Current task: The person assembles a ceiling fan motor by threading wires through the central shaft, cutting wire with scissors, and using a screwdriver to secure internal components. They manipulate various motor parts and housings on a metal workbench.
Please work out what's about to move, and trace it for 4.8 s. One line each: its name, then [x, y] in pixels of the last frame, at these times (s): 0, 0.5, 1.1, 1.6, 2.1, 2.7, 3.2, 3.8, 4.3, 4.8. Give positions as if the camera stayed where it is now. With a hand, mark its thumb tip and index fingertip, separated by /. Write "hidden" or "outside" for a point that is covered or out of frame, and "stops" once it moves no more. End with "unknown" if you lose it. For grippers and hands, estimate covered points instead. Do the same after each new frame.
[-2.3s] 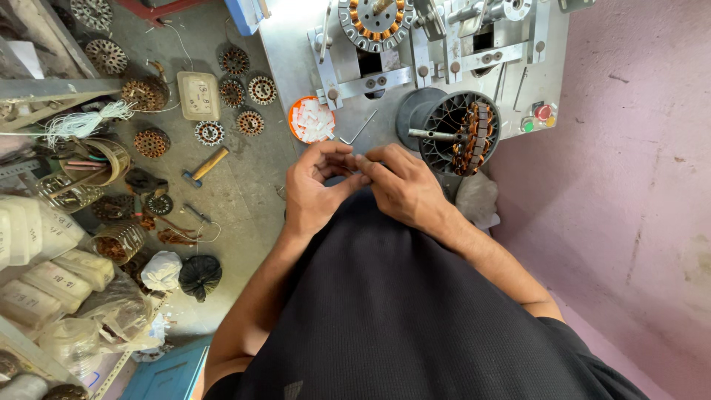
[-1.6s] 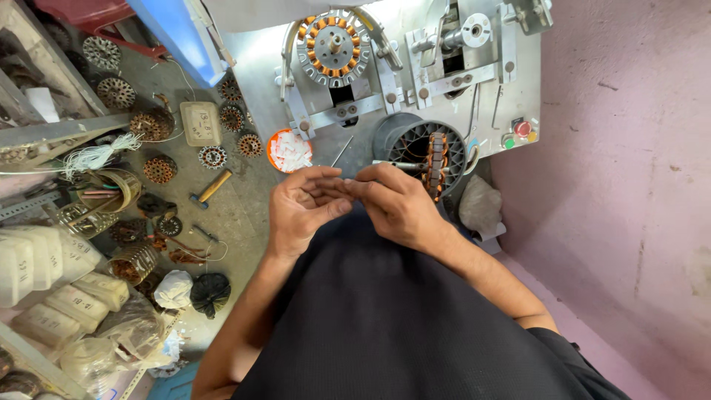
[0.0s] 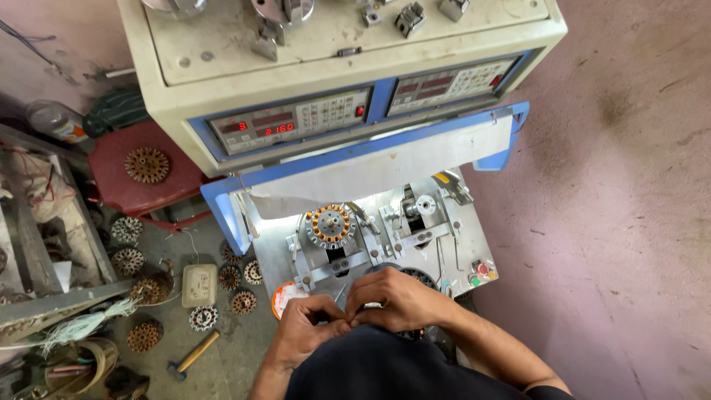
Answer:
green-handled screwdriver: hidden hidden [532, 157] [457, 340] [422, 334] [425, 338] [427, 341] [462, 318] [455, 335] [436, 325]
copper-wound stator with steel shaft: [414, 332] [414, 332] [414, 332] [410, 314] [409, 318] [416, 332] [406, 324] [402, 321] [409, 316] [405, 315]
left hand: [350, 329]/[346, 322] [342, 304]/[338, 285] [365, 317]/[365, 281] [396, 318]/[394, 294] [392, 312]/[394, 309] [394, 323]/[398, 323] [385, 311]/[383, 299] [410, 347]/[409, 284] [397, 319]/[411, 292] [399, 321]/[408, 302]
right hand: [360, 323]/[354, 315] outside [520, 178]/[539, 159] [457, 314]/[454, 302] [398, 346]/[414, 310] [424, 375]/[423, 325] [398, 356]/[411, 310] [467, 317]/[478, 305] [435, 328]/[481, 327] [420, 320]/[447, 320]

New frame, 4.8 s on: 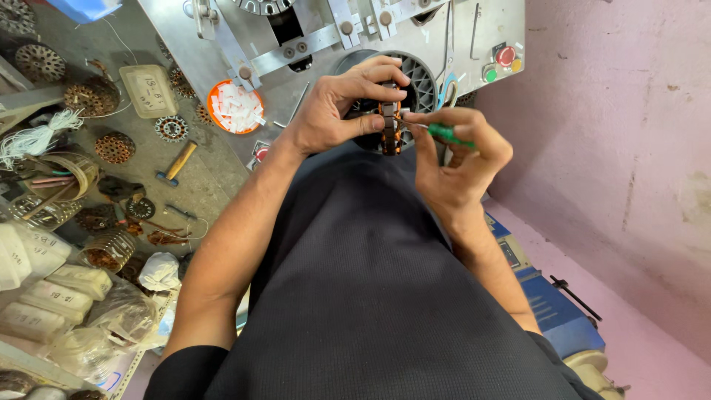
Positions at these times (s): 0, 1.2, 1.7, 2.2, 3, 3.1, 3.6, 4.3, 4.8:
green-handled screwdriver: [441, 132] [494, 111] [503, 120] [506, 136] [448, 192] [451, 188] [456, 167] [442, 159] [461, 150]
small white insulation piece: hidden hidden hidden hidden [396, 174] [404, 173] [413, 151] [404, 139] [422, 123]
left hand: [384, 127]/[399, 96] [368, 114]/[372, 89] [278, 132]/[266, 120] [263, 119]/[260, 112] [391, 177]/[386, 167] [392, 177]/[390, 170] [407, 161]/[405, 149] [397, 144]/[394, 131] [407, 166]/[416, 69]
right hand: [415, 125]/[460, 126] [461, 102]/[528, 91] [473, 114]/[543, 91] [477, 130]/[541, 113] [405, 181]/[412, 170] [411, 175]/[415, 167] [422, 153]/[429, 147] [409, 138]/[417, 130] [424, 129]/[434, 120]

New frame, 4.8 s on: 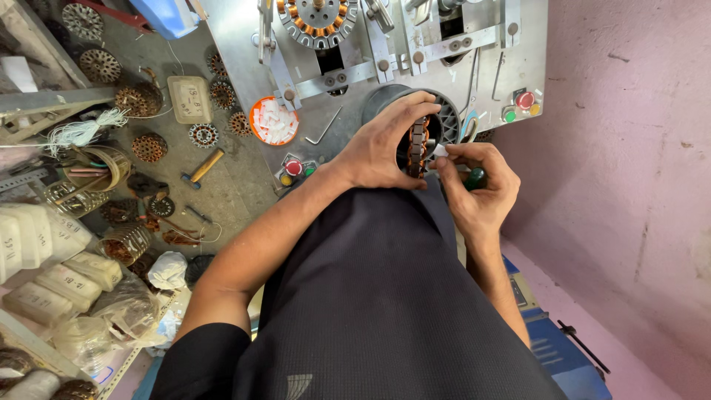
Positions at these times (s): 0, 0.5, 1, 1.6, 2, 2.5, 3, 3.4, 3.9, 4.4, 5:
green-handled screwdriver: [473, 178] [466, 177] [458, 172] [450, 146] [431, 164] [468, 145] [463, 139] [464, 149] [462, 148] [462, 145] [500, 134]
copper-wound stator with steel shaft: [419, 144] [424, 130] [422, 137] [415, 141] [408, 138] [407, 145] [407, 146] [407, 144] [403, 141] [404, 137] [419, 125]
small white insulation piece: [440, 151] [436, 150] [434, 140] [426, 139] [426, 144] [427, 151] hidden hidden hidden hidden hidden
left hand: [422, 189]/[439, 105] [411, 154]/[433, 109] [419, 142]/[431, 124] [416, 134]/[431, 122] [412, 142]/[425, 127] [405, 158]/[424, 129] [409, 160]/[428, 121] [406, 164]/[427, 119] [406, 167]/[427, 117] [404, 166]/[426, 119] [428, 166]/[433, 85]
right hand: [441, 156]/[451, 150] [439, 155]/[448, 150] [435, 144]/[443, 145] [434, 137]/[434, 133] [426, 155]/[427, 153] [430, 152]/[434, 143] [425, 145]/[436, 138] [427, 147]/[439, 141] [428, 150]/[441, 143] [424, 148]/[439, 136] [491, 130]/[536, 114]

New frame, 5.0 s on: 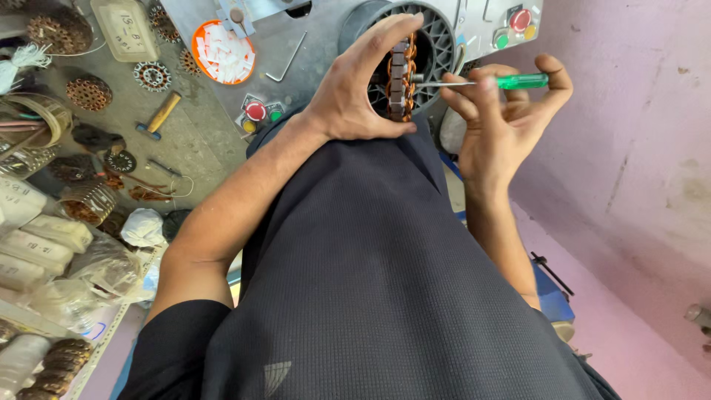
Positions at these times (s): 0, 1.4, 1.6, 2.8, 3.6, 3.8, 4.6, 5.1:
green-handled screwdriver: [498, 82] [507, 92] [508, 82] hidden [487, 78] [394, 148] [456, 167] [445, 147]
copper-wound stator with steel shaft: [401, 78] [423, 78] [414, 88] [419, 82] stops
small white insulation piece: hidden hidden hidden hidden [226, 78] [319, 124] [407, 137] [405, 134]
left hand: [413, 125]/[416, 22] [413, 77]/[435, 53] [410, 84]/[428, 62] [250, 78]/[235, 63] [234, 86]/[225, 73] [310, 136]/[317, 118] [399, 138]/[395, 133] [398, 137]/[395, 128]
right hand: [487, 77]/[541, 55] [473, 82]/[539, 84] [467, 72]/[537, 66] [511, 54]/[487, 74] [476, 52]/[473, 56] [362, 147]/[360, 123] [416, 137]/[426, 133] [411, 130]/[417, 121]

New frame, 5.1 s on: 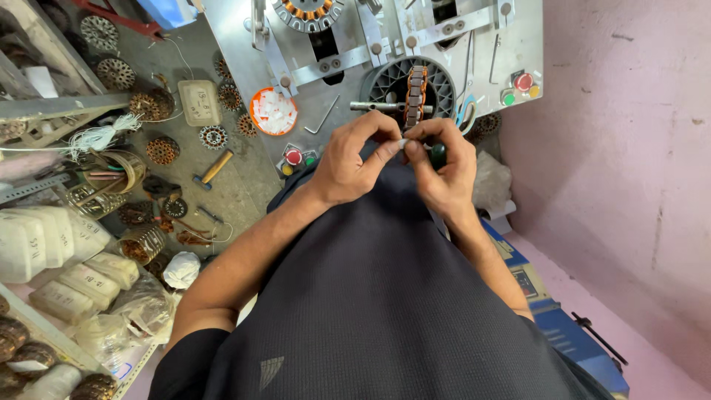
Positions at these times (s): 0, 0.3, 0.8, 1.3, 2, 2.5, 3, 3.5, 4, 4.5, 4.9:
green-handled screwdriver: [438, 156] [441, 152] [439, 145] [440, 138] [451, 102] [459, 105] [453, 109] [502, 111] [464, 143] [458, 120] [486, 110]
copper-wound stator with steel shaft: [416, 102] [416, 102] [416, 102] [408, 100] [407, 110] [406, 117] [410, 112] [408, 104] [416, 105] [418, 108] [418, 112]
small white insulation piece: [402, 143] [401, 141] [412, 119] [419, 106] [419, 112] [421, 120] hidden hidden hidden hidden hidden
left hand: [396, 144]/[393, 136] [396, 143]/[395, 133] [403, 117]/[407, 105] [398, 103]/[425, 77] [407, 109]/[419, 93] [403, 130]/[419, 99] [406, 133]/[421, 81] [416, 141]/[422, 64] [408, 109]/[428, 81] [412, 109]/[421, 90] [414, 104]/[430, 90]
right hand: [409, 142]/[413, 134] [409, 144]/[414, 135] [415, 124]/[424, 116] [420, 112]/[428, 108] [422, 116]/[430, 108] [422, 119]/[428, 111] [420, 111]/[432, 87] [497, 101]/[534, 89] [440, 129]/[489, 145] [440, 112]/[472, 127] [457, 94]/[512, 95]

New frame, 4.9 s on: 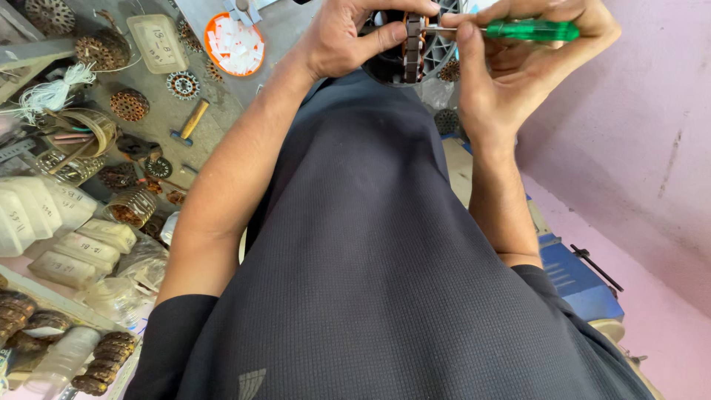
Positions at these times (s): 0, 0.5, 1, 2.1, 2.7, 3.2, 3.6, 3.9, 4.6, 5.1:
green-handled screwdriver: [511, 30] [486, 6] [651, 18] [574, 27] [405, 80] [416, 89] [400, 93] [413, 80] [440, 90] [452, 99]
copper-wound stator with steel shaft: [414, 42] [421, 47] [404, 26] [404, 26] [404, 26] [404, 26] [404, 26] [404, 26] [404, 26] [403, 60]
small white insulation piece: hidden hidden hidden [230, 47] [351, 66] [363, 78] [361, 87] [367, 82] [399, 70] [419, 65]
left hand: [408, 31]/[428, 7] [419, 37]/[434, 13] [324, 38]/[321, 7] [229, 50]/[216, 35] [341, 69]/[333, 47] [353, 82]/[342, 72] [353, 89]/[346, 84] [357, 90]/[353, 69] [388, 75]/[387, 59] [394, 66]/[416, 29]
right hand: [467, 11]/[553, 3] [462, 9]/outside outside [565, 10]/outside [355, 75]/[366, 63] [378, 80]/[382, 69] [370, 80]/[375, 73] [382, 76]/[386, 66] [410, 73]/[419, 64] [423, 70]/[432, 65]

